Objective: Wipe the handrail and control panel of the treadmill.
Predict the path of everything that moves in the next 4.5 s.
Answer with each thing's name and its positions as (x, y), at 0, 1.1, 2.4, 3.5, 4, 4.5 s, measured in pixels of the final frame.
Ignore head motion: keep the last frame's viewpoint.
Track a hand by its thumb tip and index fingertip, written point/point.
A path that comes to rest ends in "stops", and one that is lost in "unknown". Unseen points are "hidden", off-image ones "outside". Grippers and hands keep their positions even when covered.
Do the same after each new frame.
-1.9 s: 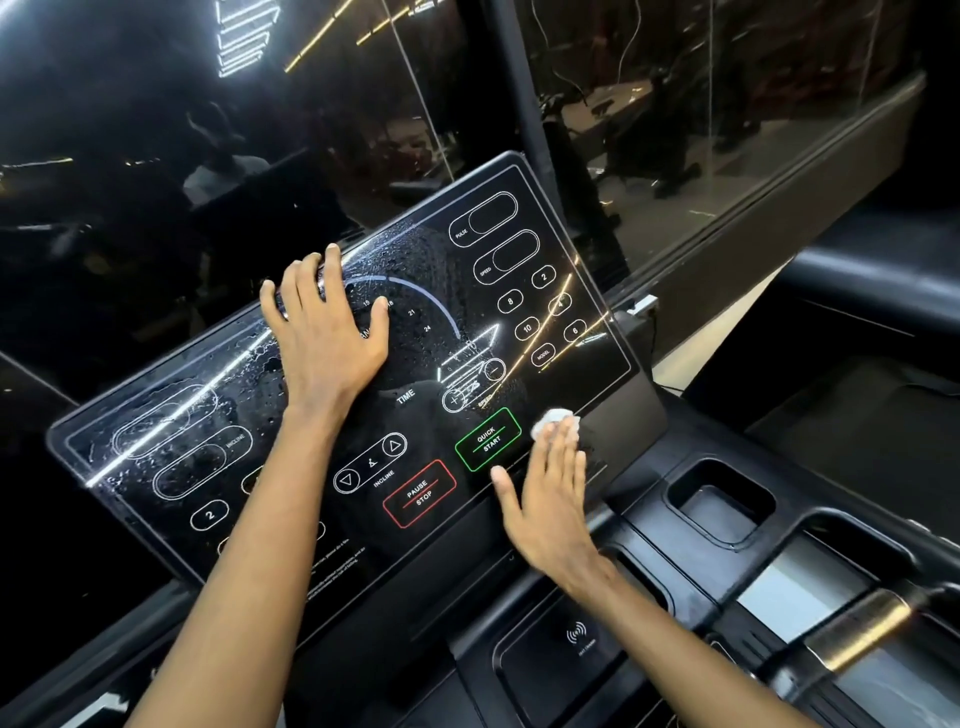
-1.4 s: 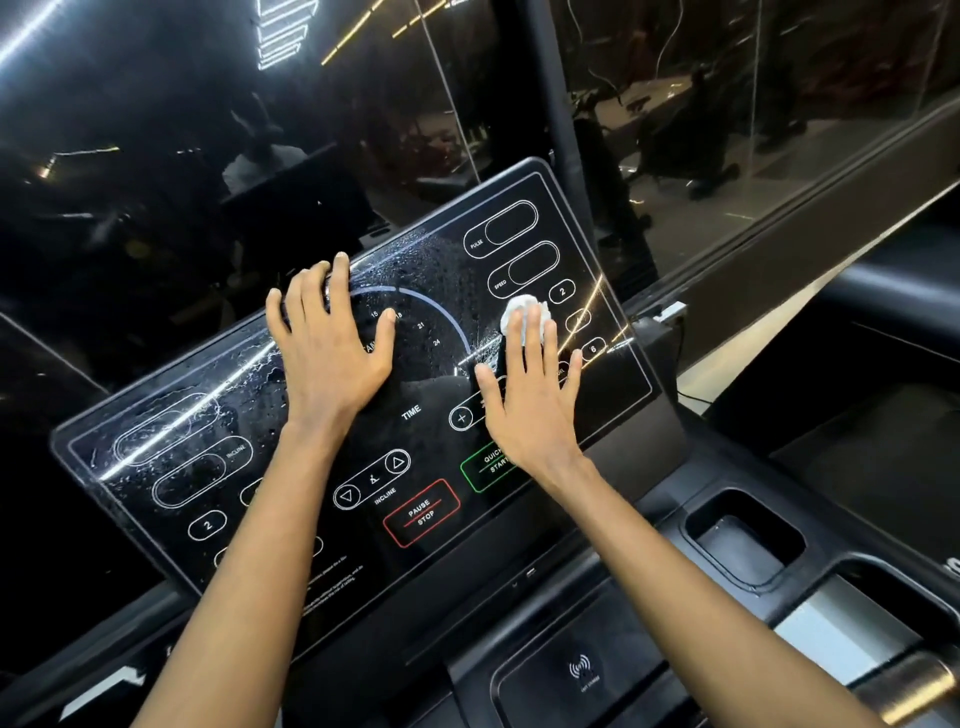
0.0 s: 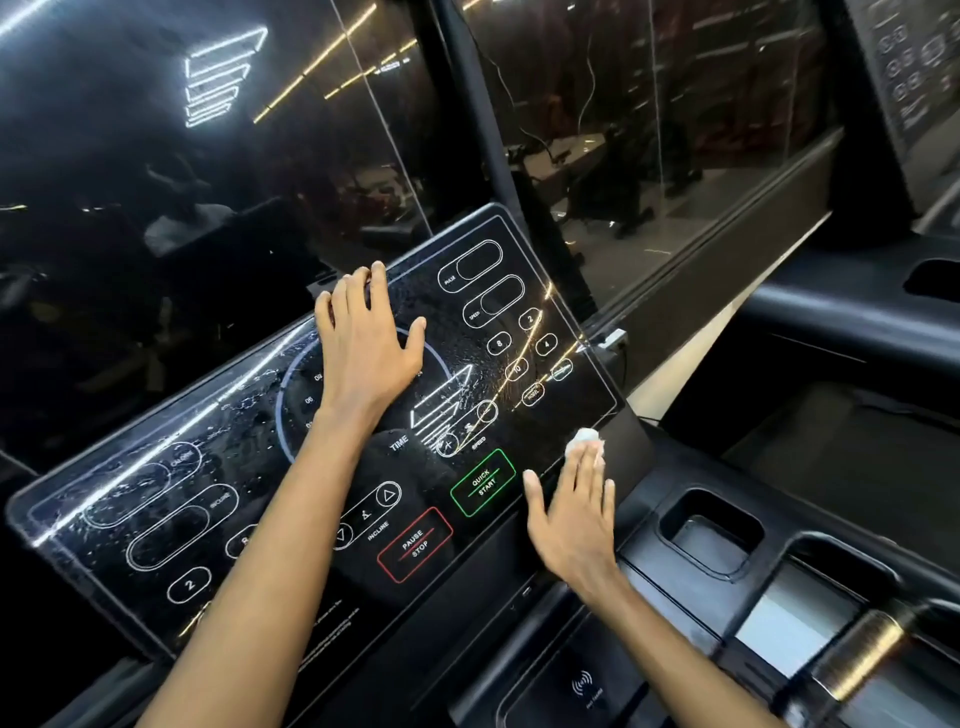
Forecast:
small crumpled white wipe: (583, 443) (610, 423) (566, 338) (460, 250) (497, 222) (520, 232)
left hand: (416, 318)/(372, 268) (427, 308)/(377, 263) (425, 306)/(378, 264) (402, 316)/(368, 265) (416, 309)/(376, 262) (445, 291)/(402, 241)
right hand: (532, 474)/(585, 441) (562, 440)/(614, 421) (520, 372)/(568, 334) (433, 307)/(457, 251) (457, 263)/(499, 223) (482, 268)/(518, 231)

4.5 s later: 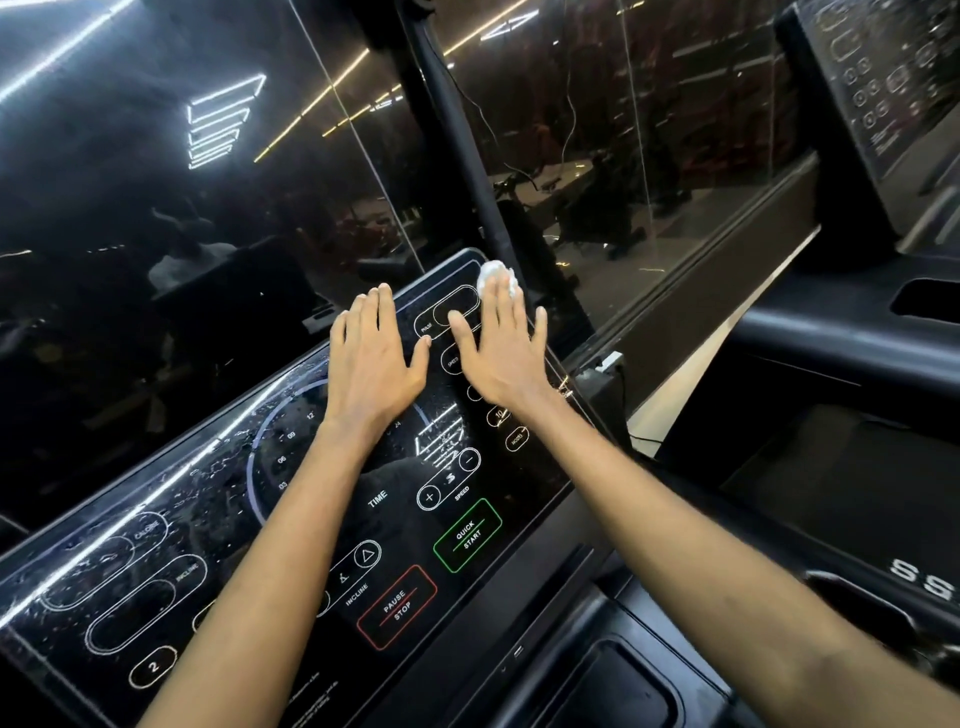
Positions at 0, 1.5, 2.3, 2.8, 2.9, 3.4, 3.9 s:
small crumpled white wipe: (495, 278) (537, 561) (526, 585) (513, 586) (475, 628) outside (570, 550)
left hand: (422, 339)/(377, 291) (480, 681)/(456, 647) outside outside outside outside outside
right hand: (457, 315)/(495, 276) (544, 572)/(538, 571) (538, 586)/(525, 584) (520, 593)/(510, 588) (480, 632)/(470, 630) outside (589, 560)/(580, 551)

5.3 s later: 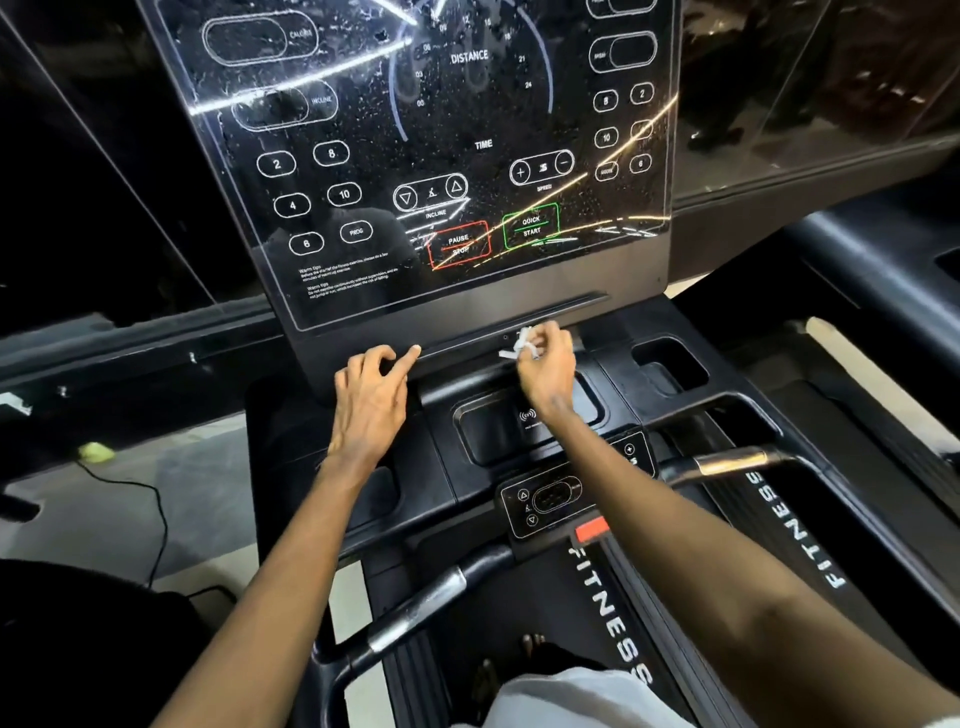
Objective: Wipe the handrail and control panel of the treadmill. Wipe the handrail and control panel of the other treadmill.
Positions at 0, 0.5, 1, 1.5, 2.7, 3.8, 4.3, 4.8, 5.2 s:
small crumpled white wipe: (523, 344) (634, 369) outside outside hidden outside outside outside outside
left hand: (396, 381)/(408, 347) (453, 360)/(468, 340) (720, 338)/(730, 307) outside outside outside outside outside outside
right hand: (533, 357)/(530, 345) (638, 365)/(629, 385) outside outside unknown

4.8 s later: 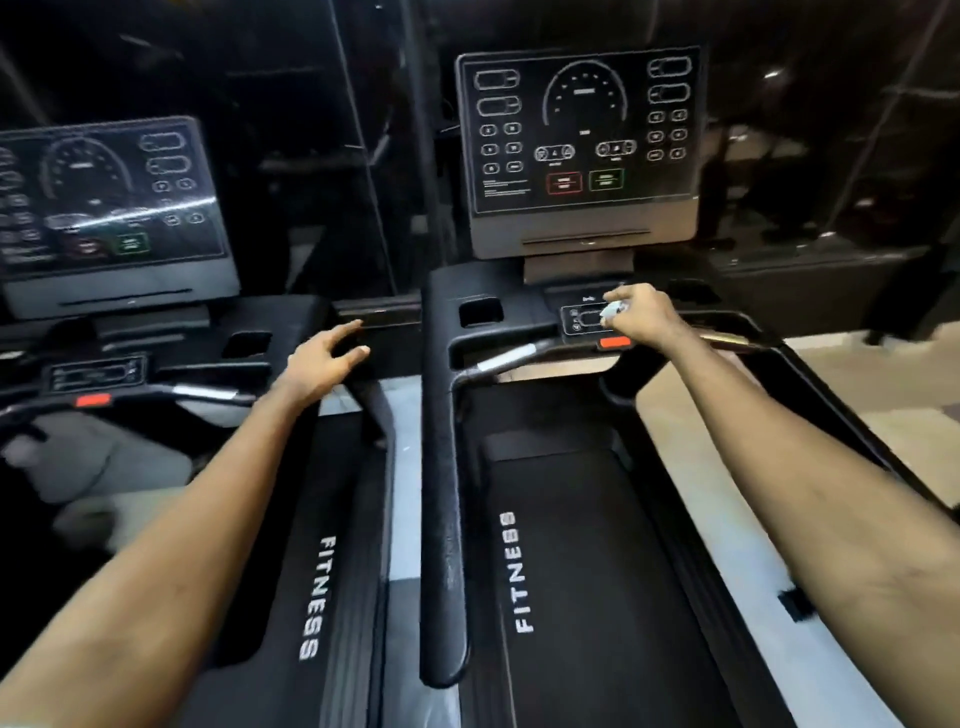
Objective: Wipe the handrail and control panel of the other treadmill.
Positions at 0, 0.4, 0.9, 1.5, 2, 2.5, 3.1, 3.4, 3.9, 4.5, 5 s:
small crumpled white wipe: (612, 311) (537, 308) (492, 309) (448, 444) (460, 507) (440, 583) (444, 610) (434, 656) (426, 634) (412, 637) (414, 617)
left hand: (366, 351)/(358, 327) (350, 396)/(329, 375) (351, 423)/(324, 408) (451, 554)/(426, 573) (478, 617)/(435, 628) (476, 649)/(427, 660) (448, 712)/(430, 718) (438, 718)/(424, 710) (429, 683)/(415, 674) (424, 678)/(419, 670) (407, 680)/(417, 668)
right hand: (605, 320)/(605, 300) (534, 317)/(528, 304) (496, 318)/(483, 308) (458, 435)/(443, 442) (459, 498)/(450, 503) (454, 570)/(441, 577) (451, 600)/(436, 601) (445, 634)/(432, 643) (440, 616)/(423, 630) (422, 615)/(415, 627) (415, 611)/(416, 616)

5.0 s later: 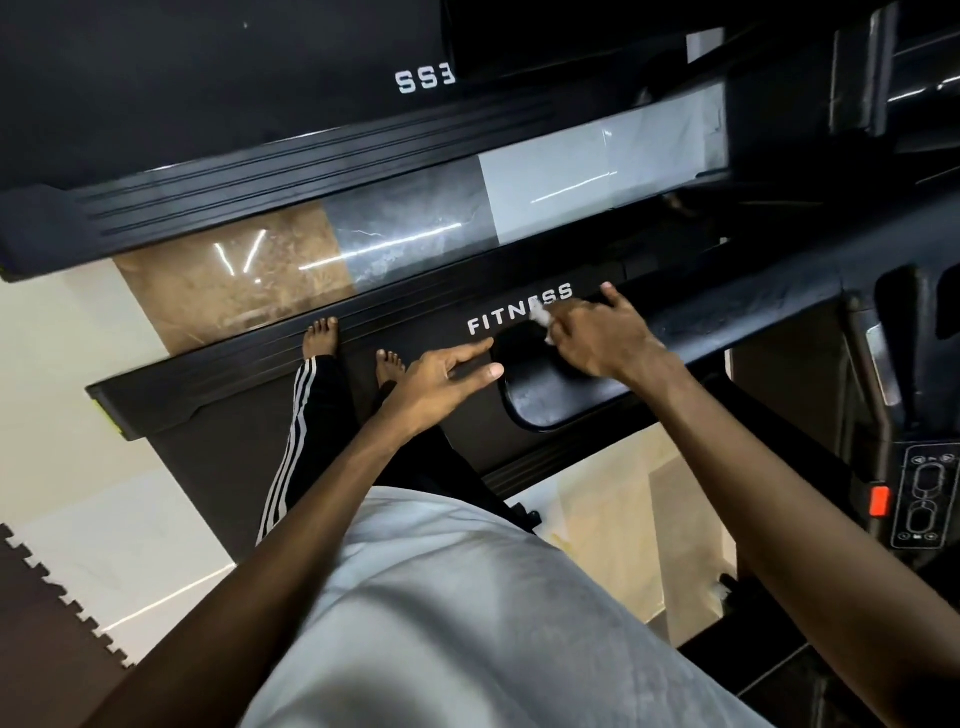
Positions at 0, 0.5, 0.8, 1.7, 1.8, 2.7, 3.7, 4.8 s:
small crumpled white wipe: (542, 315) (592, 307) (629, 332) (660, 305) (685, 300) (595, 300) (706, 322) hidden
left hand: (506, 365)/(497, 340) (517, 359)/(510, 327) (588, 416)/(542, 324) (607, 405)/(571, 316) (609, 406)/(568, 323) (597, 395)/(555, 311) (641, 378)/(616, 303) (664, 382)/(604, 301)
right hand: (555, 322)/(538, 312) (608, 313)/(597, 303) (650, 359)/(644, 326) (693, 332)/(660, 309) (712, 315)/(692, 296) (607, 296)/(600, 305) (720, 328)/(704, 314) (658, 296)/(654, 270)

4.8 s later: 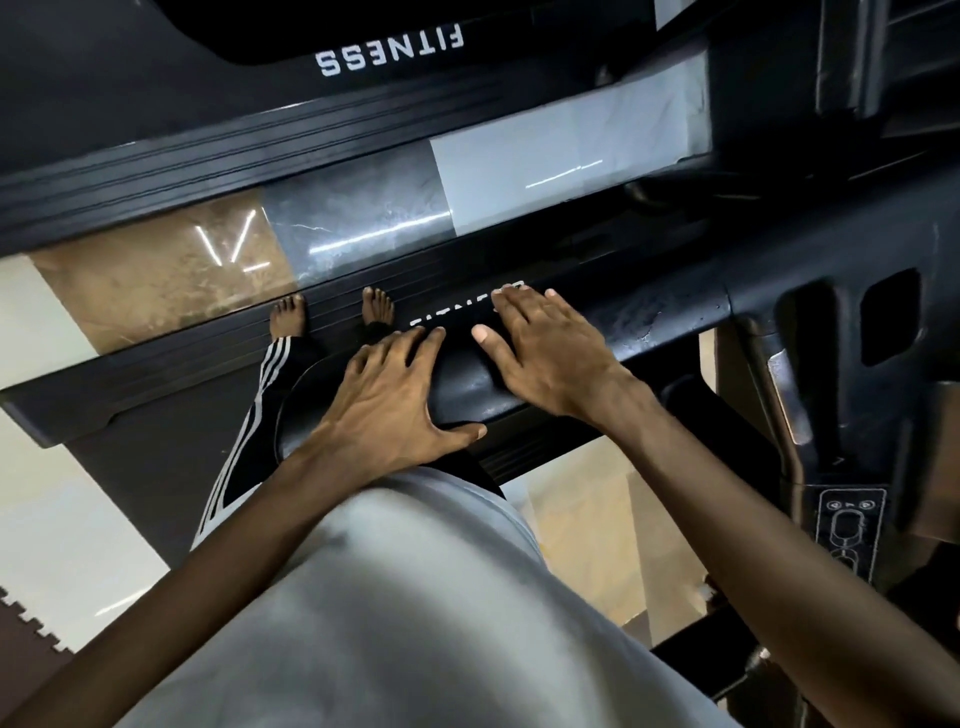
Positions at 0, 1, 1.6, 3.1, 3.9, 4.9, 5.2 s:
small crumpled white wipe: hidden (611, 289) (634, 307) (595, 309) (724, 272) (698, 232) (762, 262)
left hand: (483, 430)/(436, 326) (508, 414)/(463, 309) (558, 394)/(539, 297) (575, 390)/(531, 301) (600, 377)/(547, 292) (638, 361)/(587, 266) (648, 357)/(592, 265)
right hand: (481, 326)/(504, 289) (602, 305)/(600, 295) (663, 328)/(647, 311) (612, 328)/(595, 314) (742, 291)/(724, 277) (723, 235)/(698, 230) (757, 284)/(753, 269)

